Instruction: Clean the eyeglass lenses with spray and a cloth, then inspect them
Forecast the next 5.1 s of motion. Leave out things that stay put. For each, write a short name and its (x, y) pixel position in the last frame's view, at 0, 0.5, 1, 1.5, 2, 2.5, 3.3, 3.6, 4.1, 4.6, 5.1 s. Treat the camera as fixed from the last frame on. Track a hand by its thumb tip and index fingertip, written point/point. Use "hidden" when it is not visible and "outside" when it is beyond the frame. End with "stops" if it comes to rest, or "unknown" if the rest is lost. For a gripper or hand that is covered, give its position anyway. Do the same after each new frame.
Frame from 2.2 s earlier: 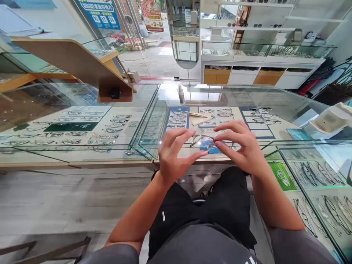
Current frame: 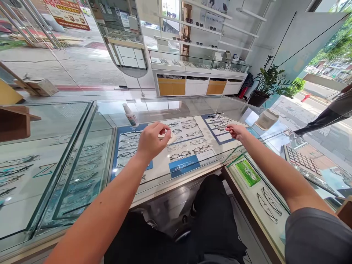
thin black-framed eyeglasses: (219, 117) (219, 117) (219, 117) (198, 116) (167, 115) (166, 122) (167, 121) (167, 121) (168, 122) (171, 120) (165, 126)
left hand: (169, 131)/(169, 133) (168, 130)/(168, 133) (167, 130)/(166, 133) (167, 130)/(166, 133) (156, 109)/(160, 113) (158, 117)/(159, 118) (161, 121)/(158, 119) (160, 120)/(157, 119) (160, 122)/(157, 119) (157, 120)/(152, 120) (156, 116)/(154, 119)
right hand: (226, 127)/(228, 126) (226, 125)/(228, 127) (222, 122)/(221, 121) unknown

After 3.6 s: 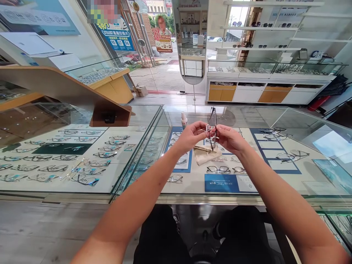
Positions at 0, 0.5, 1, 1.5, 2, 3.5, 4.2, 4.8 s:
thin black-framed eyeglasses: (213, 128) (213, 129) (217, 128) (210, 133) (218, 129) (246, 107) (227, 123) (215, 128)
small white spray bottle: (184, 120) (184, 120) (184, 120) (184, 120) (184, 120) (182, 119) (187, 117) (193, 128)
left hand: (213, 134)/(209, 130) (212, 134)/(209, 130) (209, 132)/(204, 130) (210, 128)/(206, 129) (200, 123)/(199, 126) (192, 121)/(188, 110) (194, 125)/(192, 125) (192, 115)/(196, 135)
right hand: (216, 127)/(213, 131) (217, 127)/(214, 132) (219, 126)/(217, 130) (213, 131)/(212, 137) (220, 127)/(220, 132) (249, 105)/(242, 112) (227, 119)/(230, 123) (214, 129)/(216, 132)

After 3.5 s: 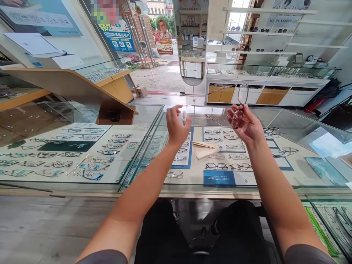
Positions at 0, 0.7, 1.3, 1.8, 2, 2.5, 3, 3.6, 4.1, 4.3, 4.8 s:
thin black-framed eyeglasses: (240, 106) (224, 120) (213, 125) (208, 129) (208, 129) (214, 123) (217, 121) (219, 121) (224, 117) (223, 117) (222, 120)
small white spray bottle: (183, 117) (187, 116) (192, 125) (195, 126) (195, 127) (199, 132) (179, 114) (176, 118) stops
beige cleaning cloth: (205, 150) (205, 150) (205, 150) (205, 150) (205, 150) (205, 150) (205, 150) (205, 150) (207, 149) (206, 149) (203, 141)
left hand: (193, 119)/(189, 109) (194, 123)/(192, 123) (193, 113)/(196, 131) (198, 116)/(195, 135) (199, 116)/(196, 135) (208, 128)/(197, 140) (184, 119)/(182, 118) (181, 119)/(175, 115) (207, 148)/(209, 145) (208, 142)/(207, 144) (206, 130)/(200, 131)
right hand: (243, 105)/(237, 111) (224, 117)/(227, 121) (212, 126)/(214, 129) (208, 131)/(209, 133) (210, 130)/(210, 132) (216, 122)/(216, 125) (218, 121)/(218, 124) (220, 119)/(219, 122) (226, 115)/(225, 119) (226, 115)/(225, 119) (224, 117)/(223, 120)

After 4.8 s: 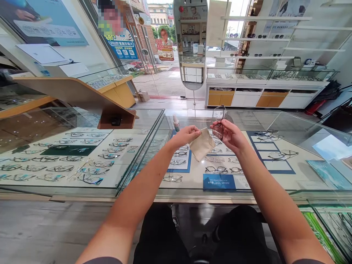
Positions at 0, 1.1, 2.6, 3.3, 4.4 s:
thin black-framed eyeglasses: (219, 123) (209, 133) (208, 134) (206, 135) (214, 125)
beige cleaning cloth: (201, 144) (197, 126) (200, 131) (198, 131) (207, 141)
left hand: (204, 133)/(198, 135) (195, 127)/(197, 119) (206, 132)/(203, 128) (207, 134)/(204, 129) (207, 131)/(211, 138)
right hand: (220, 121)/(220, 124) (208, 133)/(208, 136) (208, 134)/(205, 138) (205, 135)/(202, 140) (216, 124)/(215, 127)

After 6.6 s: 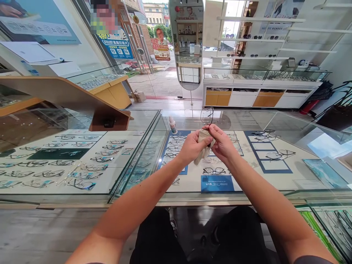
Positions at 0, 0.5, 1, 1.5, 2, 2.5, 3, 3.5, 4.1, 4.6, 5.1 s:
thin black-framed eyeglasses: (209, 126) (211, 127) (208, 127) (211, 127) (221, 124) (226, 116) (211, 134) (208, 127) (201, 113) (209, 59) (208, 68)
beige cleaning cloth: (204, 144) (203, 146) (201, 148) (202, 135) (213, 145) (209, 161) stops
left hand: (213, 137)/(211, 137) (211, 137)/(214, 134) (205, 125)/(210, 129) (196, 123)/(203, 125) (214, 137)/(221, 132) (212, 142)/(209, 130) (210, 142)/(206, 121) (207, 137)/(197, 118) (196, 121)/(178, 105) (202, 75)/(177, 51) (200, 84)/(179, 59)
right hand: (209, 125)/(206, 129) (212, 125)/(207, 128) (207, 128)/(205, 131) (209, 127)/(210, 130) (221, 121)/(221, 124) (227, 118)/(226, 120) (216, 136)/(216, 140) (221, 128)/(216, 127) (213, 123)/(223, 105) (224, 75)/(237, 58) (223, 83)/(236, 62)

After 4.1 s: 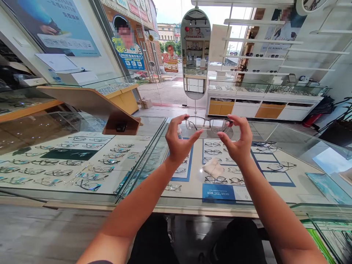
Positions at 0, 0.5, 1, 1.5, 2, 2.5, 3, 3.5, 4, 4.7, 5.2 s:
thin black-framed eyeglasses: (208, 124) (217, 83) (216, 89) (214, 91) (215, 91) (216, 92) (216, 92) (217, 93) (217, 93) stops
left hand: (203, 130)/(188, 116) (211, 93)/(192, 75) (209, 101)/(193, 81) (207, 100)/(193, 83) (207, 100)/(193, 83) (209, 101)/(194, 84) (207, 101)/(196, 84) (208, 102)/(195, 87) (213, 103)/(196, 88) stops
right hand: (218, 133)/(227, 118) (229, 95)/(240, 82) (228, 101)/(239, 85) (229, 101)/(239, 87) (232, 102)/(240, 90) (233, 101)/(240, 91) (234, 102)/(240, 91) (234, 101)/(242, 89) (236, 102)/(241, 89) (235, 103)/(239, 91) (235, 104)/(239, 93)

